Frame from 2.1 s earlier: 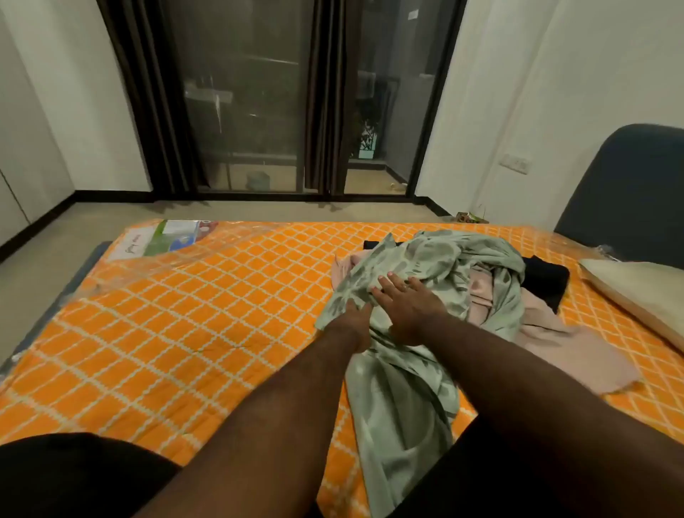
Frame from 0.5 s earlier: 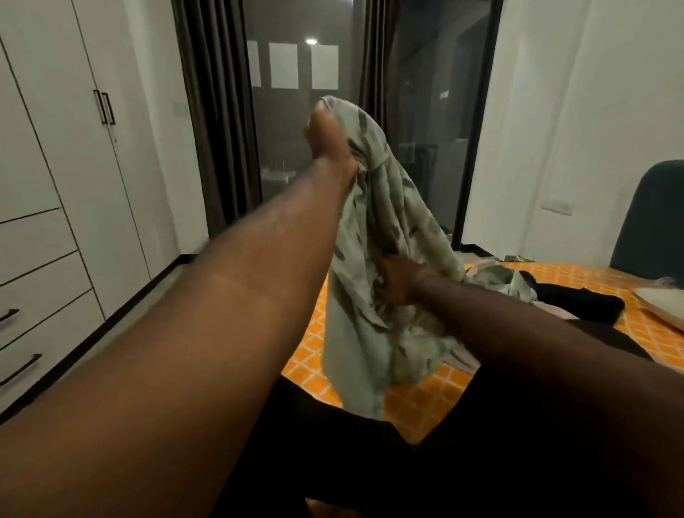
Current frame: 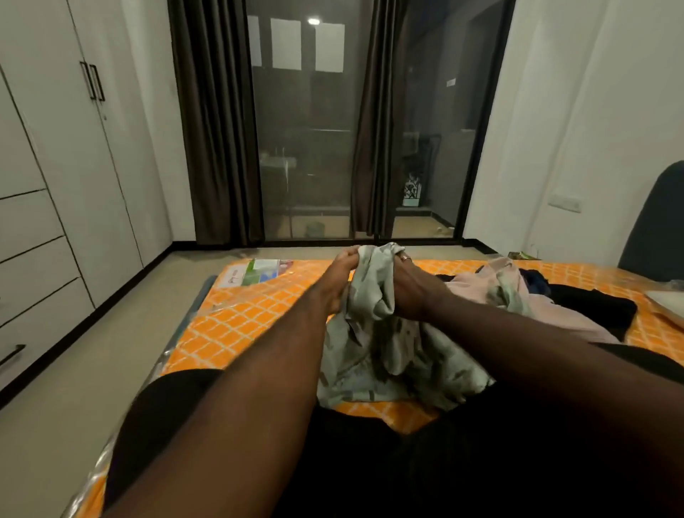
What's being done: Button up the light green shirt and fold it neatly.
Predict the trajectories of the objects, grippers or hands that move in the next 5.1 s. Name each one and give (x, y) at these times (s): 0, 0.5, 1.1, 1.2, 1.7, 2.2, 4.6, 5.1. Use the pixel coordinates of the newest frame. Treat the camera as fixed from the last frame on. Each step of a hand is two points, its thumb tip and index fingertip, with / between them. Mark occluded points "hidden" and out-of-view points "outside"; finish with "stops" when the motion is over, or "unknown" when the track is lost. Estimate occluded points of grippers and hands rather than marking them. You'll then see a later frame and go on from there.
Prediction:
light green patterned shirt: (379, 336) (355, 350) (328, 326) (332, 326) (340, 325) (324, 315) (276, 325) (276, 325)
left hand: (373, 257)/(374, 256) (344, 312)/(346, 308) (306, 308)/(280, 297) (314, 316)/(295, 297) (351, 349)/(350, 301) (330, 326)/(330, 317) (464, 331)/(462, 335) (451, 312)/(448, 318)
right hand: (369, 288)/(367, 272) (345, 309)/(343, 303) (373, 360)/(364, 320) (367, 354)/(361, 316) (362, 327)/(370, 313) (338, 316)/(332, 319) unknown

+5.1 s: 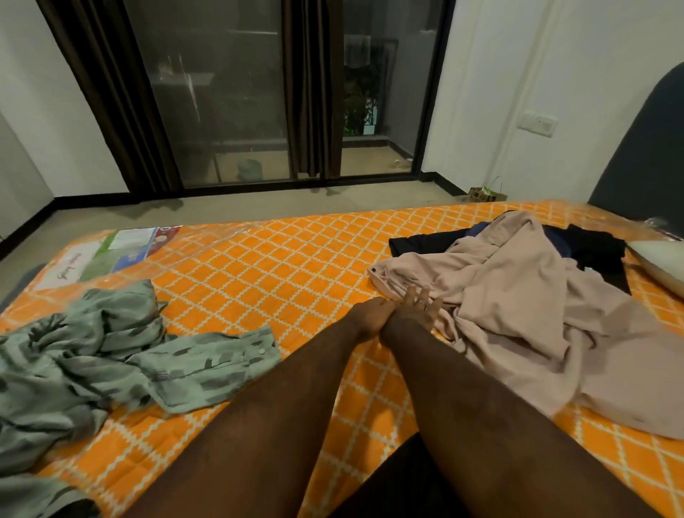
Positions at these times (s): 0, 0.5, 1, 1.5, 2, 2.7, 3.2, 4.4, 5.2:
light green patterned shirt: (107, 358) (87, 375) (70, 377) (67, 382) (83, 377) (167, 388) (168, 398) (171, 390) (168, 395)
pile of pink and dark clothes: (529, 299) (355, 301) stops
left hand: (388, 309)/(385, 314) (222, 359)/(210, 314) (121, 385)/(94, 323) (139, 349)/(136, 354) (171, 387)/(172, 402) (141, 341)/(146, 311) (173, 325)/(184, 316) (73, 330)/(68, 342) (157, 346)/(172, 345)

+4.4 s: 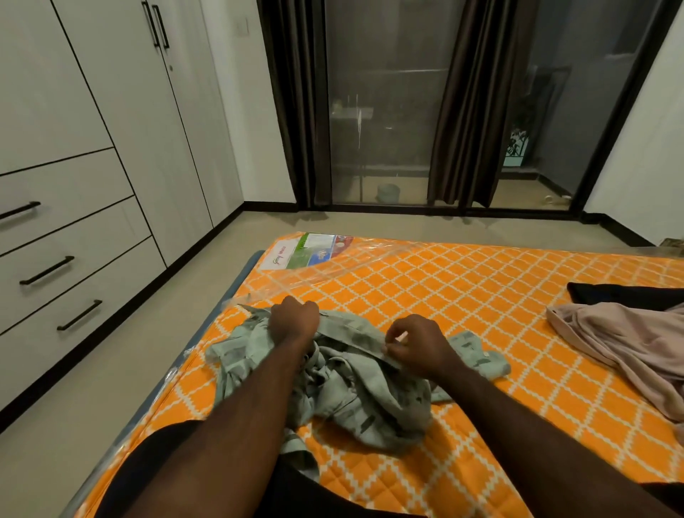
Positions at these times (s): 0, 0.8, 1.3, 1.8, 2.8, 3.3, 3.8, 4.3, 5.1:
light green patterned shirt: (353, 374) (365, 378) (363, 378) (372, 365) (406, 344) (409, 344) (415, 346) (410, 352) (392, 351)
left hand: (307, 305)/(298, 312) (382, 333)/(391, 336) (394, 330)/(397, 325) (372, 321)/(378, 304) (365, 312)/(353, 295) (380, 332)/(386, 328) (404, 357)/(403, 347) (401, 345)/(400, 349) (397, 333)/(391, 322)
right hand: (380, 343)/(390, 345) (418, 308)/(386, 285) (401, 316)/(393, 311) (443, 285)/(442, 277) (456, 309)/(474, 326) (456, 321)/(461, 307) (468, 342)/(465, 332) (463, 349)/(452, 338) (410, 335)/(413, 297)

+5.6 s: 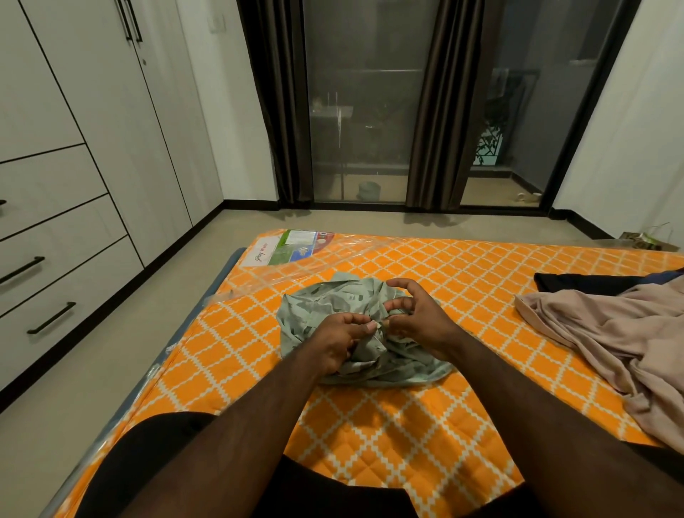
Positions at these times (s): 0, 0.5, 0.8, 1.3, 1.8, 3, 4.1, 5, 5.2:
light green patterned shirt: (369, 342) (366, 343) (367, 342) (372, 344) (378, 342) (372, 338) (348, 302) (357, 317) (356, 328)
left hand: (379, 329)/(375, 324) (378, 323)/(372, 320) (371, 318)/(364, 317) (369, 313)/(365, 307) (364, 314)/(365, 306) (366, 307)/(364, 298) (370, 314)/(370, 327) (359, 376)/(373, 367) (364, 416)/(383, 405)
right hand: (387, 325)/(386, 286) (378, 327)/(384, 284) (374, 319)/(385, 284) (379, 326)/(385, 305) (372, 325)/(380, 305) (377, 317)/(385, 290) (380, 313)/(393, 288) (392, 335)/(401, 316) (398, 335)/(401, 314)

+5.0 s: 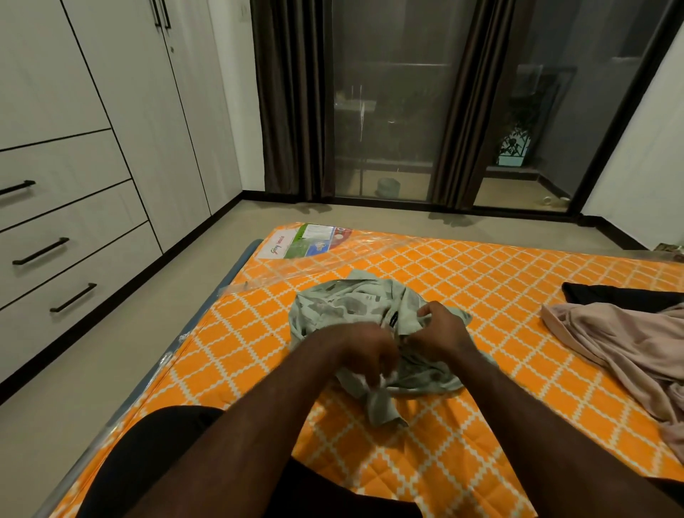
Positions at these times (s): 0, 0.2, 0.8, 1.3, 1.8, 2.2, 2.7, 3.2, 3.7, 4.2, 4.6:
light green patterned shirt: (374, 318) (373, 330) (389, 342) (388, 345) stops
left hand: (374, 380)/(388, 371) (377, 422)/(397, 412) (387, 328)/(373, 340) (392, 326)/(392, 319) (387, 320)/(392, 314) (393, 325)/(394, 316) (388, 329)/(384, 317) (394, 332)/(390, 319) (389, 330)/(390, 330) (384, 328)/(383, 330) (384, 321)/(388, 313)
right hand: (410, 340)/(420, 320) (416, 339)/(420, 318) (420, 329)/(418, 334) (412, 335)/(425, 335) (411, 329)/(419, 324) (405, 323)/(412, 315) (399, 329)/(411, 309) (402, 331)/(410, 310) (397, 330)/(408, 305) (386, 333)/(400, 298) (407, 314)/(427, 294)

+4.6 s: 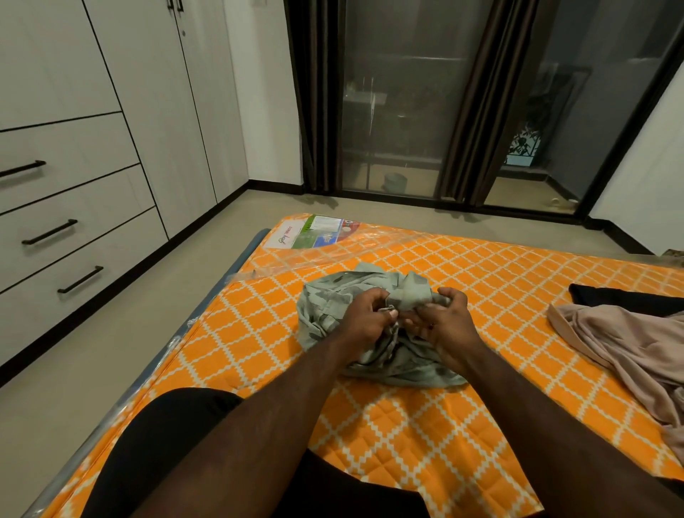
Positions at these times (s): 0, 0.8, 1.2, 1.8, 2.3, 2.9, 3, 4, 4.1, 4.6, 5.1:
left hand: (393, 314)/(397, 306) (394, 313)/(398, 313) (397, 310)/(400, 307) (400, 315)/(394, 313) (405, 289)/(391, 306) (399, 299)/(386, 312) (399, 300)/(392, 310) (406, 320)/(401, 319) (409, 328)/(405, 314) (392, 350)/(398, 294) (391, 337)/(370, 281)
right hand: (416, 308)/(437, 289) (396, 321)/(407, 288) (400, 315)/(397, 305) (399, 311)/(406, 311) (409, 311)/(412, 313) (409, 311)/(408, 309) (406, 307)/(407, 311) (407, 329)/(419, 303) (406, 333)/(416, 302) (398, 335)/(405, 293) (416, 330)/(419, 324)

